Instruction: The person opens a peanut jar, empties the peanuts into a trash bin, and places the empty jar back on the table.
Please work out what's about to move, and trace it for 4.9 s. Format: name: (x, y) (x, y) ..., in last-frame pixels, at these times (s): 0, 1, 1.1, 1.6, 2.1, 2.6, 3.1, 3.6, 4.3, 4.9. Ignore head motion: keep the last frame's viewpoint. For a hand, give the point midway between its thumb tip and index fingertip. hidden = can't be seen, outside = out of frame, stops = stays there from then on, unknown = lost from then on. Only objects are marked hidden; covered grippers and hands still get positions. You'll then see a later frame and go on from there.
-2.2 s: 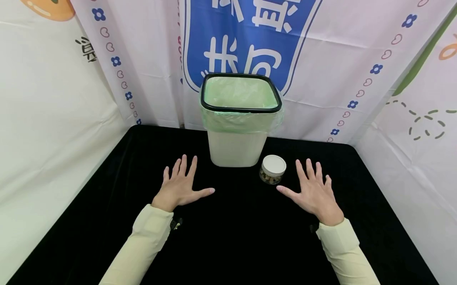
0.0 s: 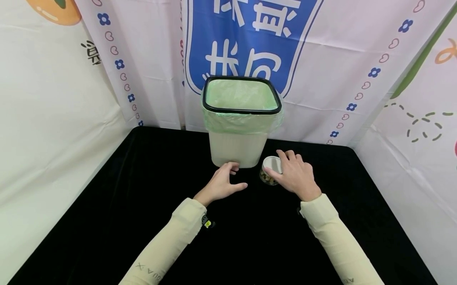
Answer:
clear peanut jar: (270, 176) (270, 176) (270, 176) (268, 177) (265, 176) (259, 174) (255, 173) (253, 171) stops
white round jar lid: (273, 165) (273, 165) (273, 165) (272, 166) (268, 164) (264, 162) (259, 162) (257, 161) (255, 159) (253, 159)
left hand: (236, 173) (247, 172) (247, 172) (249, 173) (252, 173) (257, 173) (258, 170) (255, 169) (253, 167) (252, 166)
right hand: (265, 159) (258, 160) (258, 161) (259, 162) (256, 162) (251, 161) (247, 161) (245, 159) (243, 156) (242, 156)

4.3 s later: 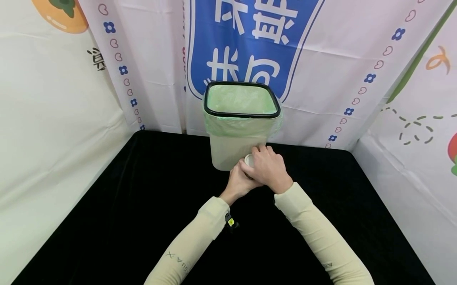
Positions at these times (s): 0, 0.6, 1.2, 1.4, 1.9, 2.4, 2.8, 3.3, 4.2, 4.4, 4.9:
right hand: (243, 159) (242, 159) (239, 160) (239, 160) (239, 159) (240, 157) (239, 158) (239, 158) (237, 159) (235, 160) (233, 161)

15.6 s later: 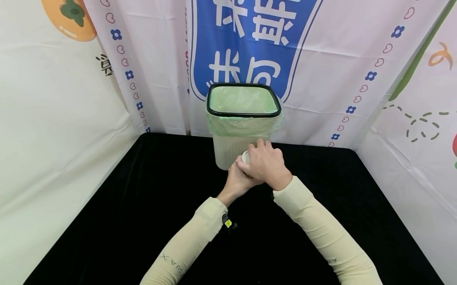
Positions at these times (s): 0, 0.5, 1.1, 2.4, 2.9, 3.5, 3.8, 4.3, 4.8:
clear peanut jar: (250, 170) (250, 170) (250, 170) (245, 165) (240, 163) (230, 160) (225, 159) (217, 156) (210, 154)
white round jar lid: (252, 158) (252, 159) (252, 157) (271, 152) (275, 156) (281, 162) (283, 166) (284, 172) (284, 176)
left hand: (252, 166) (252, 165) (252, 164) (246, 166) (241, 163) (232, 159) (227, 158) (219, 155) (212, 154)
right hand: (241, 157) (237, 158) (235, 155) (258, 151) (262, 155) (267, 161) (269, 165) (269, 171) (269, 175)

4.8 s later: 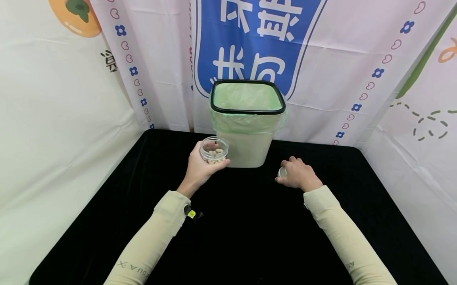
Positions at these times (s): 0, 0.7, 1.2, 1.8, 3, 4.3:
clear peanut jar: (214, 151) (206, 148) (202, 146) (199, 140) (192, 129) (186, 116)
left hand: (216, 150) (208, 149) (204, 145) (202, 140) (195, 129) (188, 117)
right hand: (272, 172) (271, 176) (270, 178) (268, 178) (272, 161) (286, 120)

